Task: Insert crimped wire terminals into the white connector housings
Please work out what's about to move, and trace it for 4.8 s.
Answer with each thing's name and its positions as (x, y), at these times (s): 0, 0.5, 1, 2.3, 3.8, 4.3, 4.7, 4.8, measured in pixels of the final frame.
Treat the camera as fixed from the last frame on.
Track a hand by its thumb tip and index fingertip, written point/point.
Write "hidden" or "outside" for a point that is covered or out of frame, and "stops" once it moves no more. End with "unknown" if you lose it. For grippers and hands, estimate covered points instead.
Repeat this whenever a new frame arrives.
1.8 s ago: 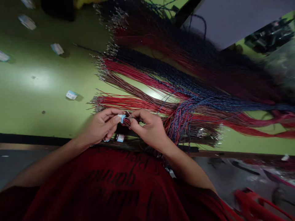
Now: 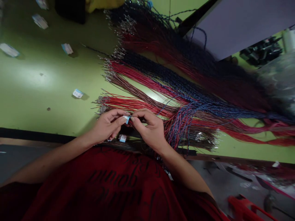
white and blue connector housing: hidden hidden hidden hidden (82, 124) (114, 140) (115, 136) (116, 137)
white and blue connector housing: hidden hidden hidden hidden (78, 138) (99, 154) (100, 150) (100, 150)
gray crimped wire: hidden hidden hidden hidden (134, 145) (122, 151) (128, 139) (128, 140)
left hand: (130, 118)/(127, 116) (127, 117)/(126, 115) (130, 119)/(129, 117) (129, 120)/(128, 117) (82, 122)/(87, 119) (117, 145)/(121, 134) (117, 142)/(123, 125) (118, 142)/(122, 125)
right hand: (133, 116)/(131, 120) (136, 121)/(135, 126) (136, 122)/(134, 125) (132, 121)/(129, 125) (137, 144)/(134, 147) (122, 152)/(121, 156) (131, 140)/(127, 140) (131, 141)/(126, 141)

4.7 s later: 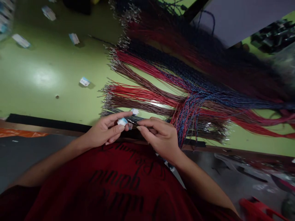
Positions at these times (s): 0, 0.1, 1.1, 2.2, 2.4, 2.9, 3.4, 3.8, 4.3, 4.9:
white and blue connector housing: (123, 122) (123, 122) (125, 122) (126, 126) (126, 125) (125, 128) (124, 127) (124, 127) (125, 130) (123, 130)
white and blue connector housing: (109, 134) (109, 134) (110, 128) (110, 128) (110, 128) (109, 131) (110, 129) (108, 130) stops
gray crimped wire: (136, 125) (136, 125) (138, 128) (133, 129) (132, 129) (131, 131) (130, 129) (131, 131) (130, 131) hidden
left hand: (125, 127)/(130, 113) (126, 127)/(129, 112) (128, 128)/(127, 117) (129, 128)/(127, 122) (128, 127)/(127, 123) (129, 130)/(125, 124) (130, 127)/(125, 123) (127, 128)/(124, 124) (130, 132)/(126, 126) (125, 132)/(125, 127)
right hand: (139, 125)/(135, 125) (139, 126)/(134, 126) (141, 128)/(138, 131) (136, 131)/(132, 133) (135, 130)/(131, 133) (132, 133)/(129, 136) (132, 131)/(129, 134) (134, 131)/(134, 135) (132, 131)/(131, 137) (145, 120)/(141, 122)

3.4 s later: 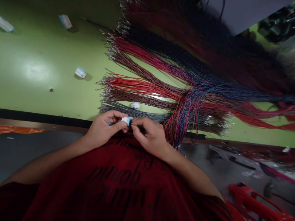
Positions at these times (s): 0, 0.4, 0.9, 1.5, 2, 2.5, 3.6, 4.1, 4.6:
white and blue connector housing: (126, 121) (125, 121) (127, 124) (125, 124) (125, 122) hidden (125, 116) (126, 117) (128, 115)
gray crimped wire: hidden hidden hidden (143, 113) (134, 114) (120, 138) (134, 120) stops
left hand: (132, 121)/(127, 118) (129, 122)/(126, 118) (132, 127)/(127, 120) (127, 127)/(127, 121) (129, 124)/(128, 113) (132, 132)/(131, 117) (127, 119)/(128, 112) (130, 118)/(128, 113) (133, 116)/(132, 113)
right hand: (134, 125)/(131, 129) (136, 125)/(136, 129) (134, 126)/(133, 131) (147, 114)/(143, 116) (136, 116)/(134, 119) (126, 138)/(123, 139) (138, 120)/(136, 123) (134, 120)/(131, 125) (134, 121)/(132, 127)

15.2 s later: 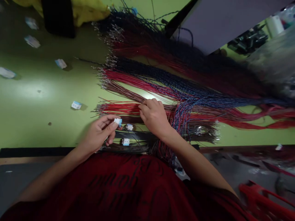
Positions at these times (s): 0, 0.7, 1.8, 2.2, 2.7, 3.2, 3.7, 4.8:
white and blue connector housing: (118, 122) (118, 122) (123, 122) (123, 123) (124, 124) (125, 125) (124, 123) (122, 119)
red crimped wire: (140, 107) (158, 110) (132, 123) (131, 125) (130, 125) (129, 124) (129, 120) (129, 123)
left hand: (120, 122)/(118, 119) (122, 123)/(119, 120) (126, 123)/(124, 118) (127, 124)/(125, 118) (127, 126)/(125, 120) (127, 127)/(125, 121) (126, 124)/(124, 118) (125, 121)/(123, 116)
right hand: (140, 108)/(138, 108) (161, 110)/(159, 111) (135, 122)/(134, 126) (134, 124)/(133, 129) (132, 126)/(132, 132) (129, 125)/(131, 129) (132, 116)/(133, 121) (152, 95)/(150, 99)

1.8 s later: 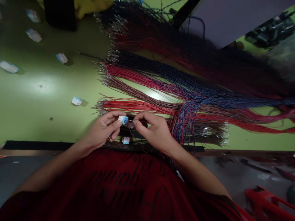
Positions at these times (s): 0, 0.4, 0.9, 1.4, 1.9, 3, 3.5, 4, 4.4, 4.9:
reddish-brown crimped wire: hidden hidden hidden hidden hidden (152, 92) (124, 122) (132, 117) (131, 118) (129, 117)
right hand: (136, 120)/(134, 124) (134, 122)/(133, 127) (132, 124)/(133, 130) (129, 123)/(131, 128) (133, 113)/(133, 119) (155, 92)/(153, 96) (126, 120)/(126, 122) (134, 116)/(132, 118) (134, 119)/(133, 121) (133, 118)/(130, 121)

